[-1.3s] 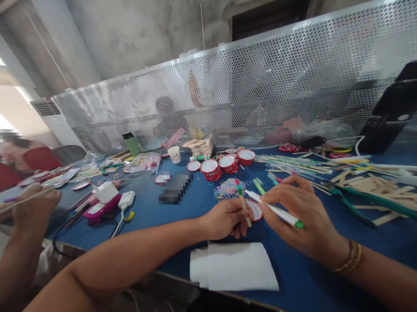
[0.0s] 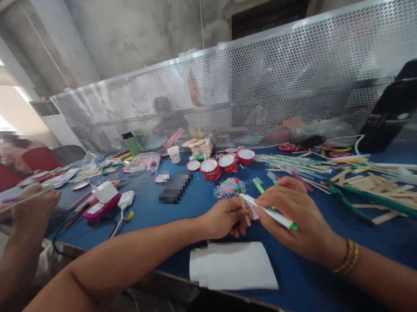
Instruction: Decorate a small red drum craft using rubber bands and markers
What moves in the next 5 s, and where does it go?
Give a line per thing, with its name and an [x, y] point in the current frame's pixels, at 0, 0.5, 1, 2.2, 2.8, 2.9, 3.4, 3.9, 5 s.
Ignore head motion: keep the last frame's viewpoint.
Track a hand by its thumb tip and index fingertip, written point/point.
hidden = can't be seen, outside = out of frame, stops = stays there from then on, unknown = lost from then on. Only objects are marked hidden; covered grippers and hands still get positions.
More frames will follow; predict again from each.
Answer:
left hand: [254, 208]/[248, 221] [255, 208]/[248, 221] [253, 209]/[249, 221] [254, 209]/[249, 221] [252, 209]/[250, 219] [252, 210]/[250, 219] [247, 213]/[251, 220] [248, 212]/[252, 222] [256, 206]/[250, 220]

